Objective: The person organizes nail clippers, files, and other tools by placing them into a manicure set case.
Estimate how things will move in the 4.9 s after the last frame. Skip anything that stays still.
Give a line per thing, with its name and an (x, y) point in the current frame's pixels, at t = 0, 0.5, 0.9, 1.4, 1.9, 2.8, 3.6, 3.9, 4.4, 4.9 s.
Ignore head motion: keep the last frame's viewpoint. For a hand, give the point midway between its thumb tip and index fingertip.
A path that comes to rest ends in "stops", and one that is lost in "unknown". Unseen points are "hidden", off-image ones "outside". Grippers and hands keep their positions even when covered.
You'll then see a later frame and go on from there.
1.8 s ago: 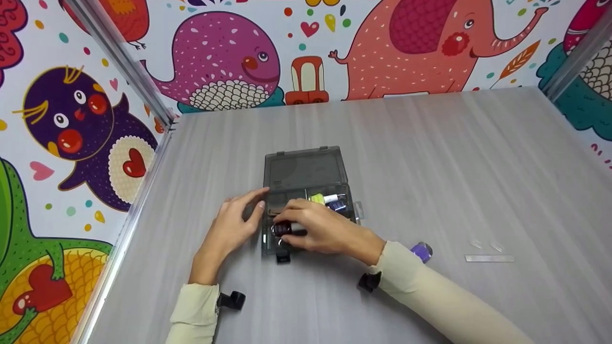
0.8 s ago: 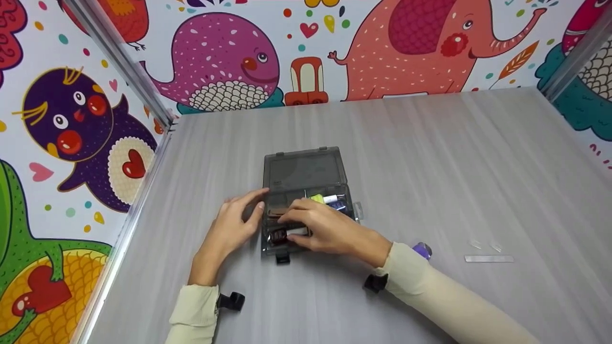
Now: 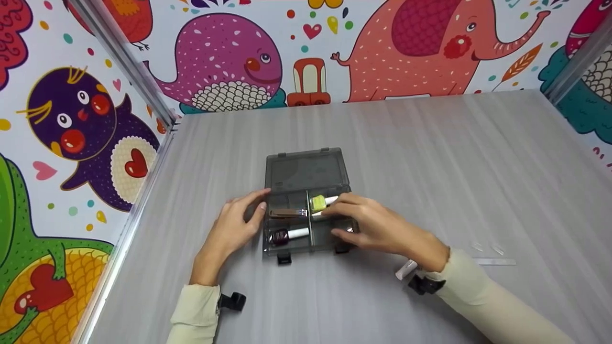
purple nail polish bottle: (410, 267) (410, 267) (410, 267) (410, 267) (418, 266) (415, 263) (409, 258) (402, 251) (377, 239) (352, 233)
right hand: (326, 228) (361, 228) (385, 240) (405, 257) (417, 266) (416, 268) (412, 266) (405, 259) (383, 246) (358, 241)

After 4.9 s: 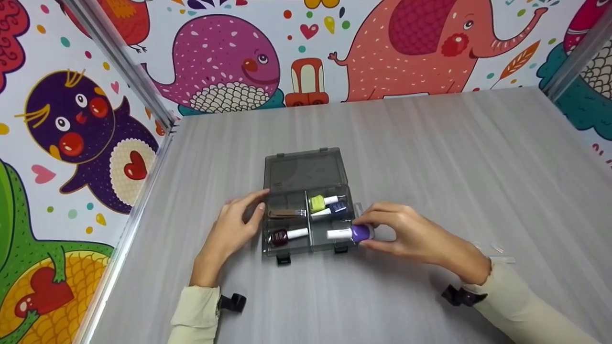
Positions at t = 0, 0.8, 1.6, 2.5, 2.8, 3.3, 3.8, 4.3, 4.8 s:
purple nail polish bottle: (350, 233) (305, 233) (292, 236) (288, 242) stops
right hand: (357, 241) (311, 239) (299, 241) (295, 243) (299, 241) (321, 231) (360, 220) (394, 225) (417, 225)

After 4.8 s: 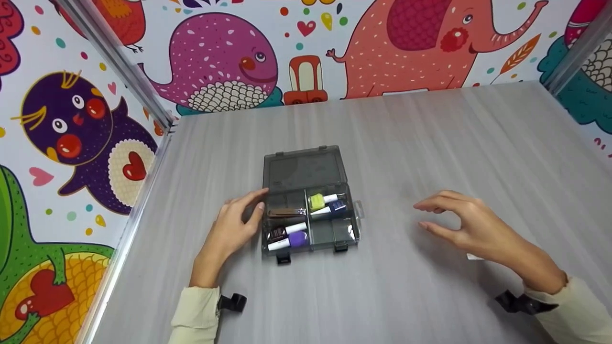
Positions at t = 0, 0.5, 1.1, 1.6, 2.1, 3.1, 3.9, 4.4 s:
clear artificial nail tip: hidden hidden hidden hidden (473, 241) (438, 223) (391, 219) (365, 220)
right hand: (417, 223) (442, 224) (466, 240) (472, 249) (470, 249) (434, 232) (389, 227) (366, 226)

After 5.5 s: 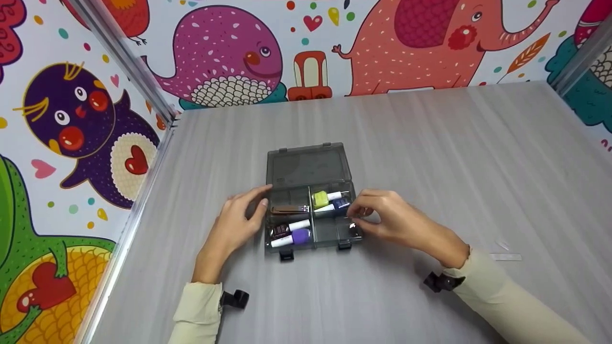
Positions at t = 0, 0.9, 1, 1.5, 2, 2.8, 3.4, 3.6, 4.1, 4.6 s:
right hand: (352, 224) (365, 220) (370, 219) (402, 219) (422, 219) (464, 224) (486, 232) (490, 237) (496, 252) (497, 251)

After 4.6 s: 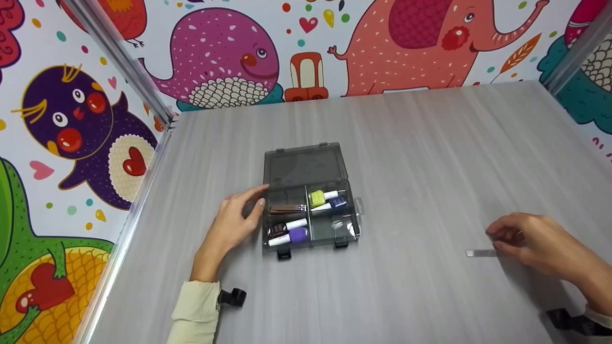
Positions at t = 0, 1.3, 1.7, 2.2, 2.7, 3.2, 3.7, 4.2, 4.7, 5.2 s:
clear artificial nail tip: (494, 240) (455, 219) (422, 213) (392, 212) (364, 217) (349, 216) (345, 219) stops
right hand: (492, 247) (452, 226) (420, 220) (391, 220) (363, 224) (352, 221) (346, 221) (355, 220) (372, 221) (403, 225)

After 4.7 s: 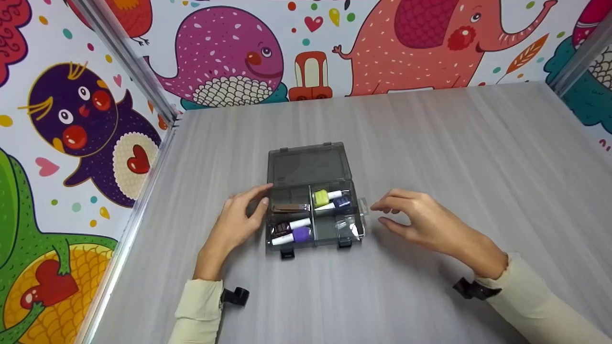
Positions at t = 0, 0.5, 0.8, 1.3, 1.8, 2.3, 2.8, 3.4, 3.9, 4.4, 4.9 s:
flat silvery nail file: (498, 255) (498, 255) (498, 255) (498, 255) (498, 255) (502, 257) (504, 258) (500, 255) (494, 250) (476, 242) (448, 233)
right hand: (376, 221) (407, 226) (430, 231) (458, 240) (471, 256) (481, 267) (483, 261) (480, 259) (476, 254) (462, 246) (434, 238)

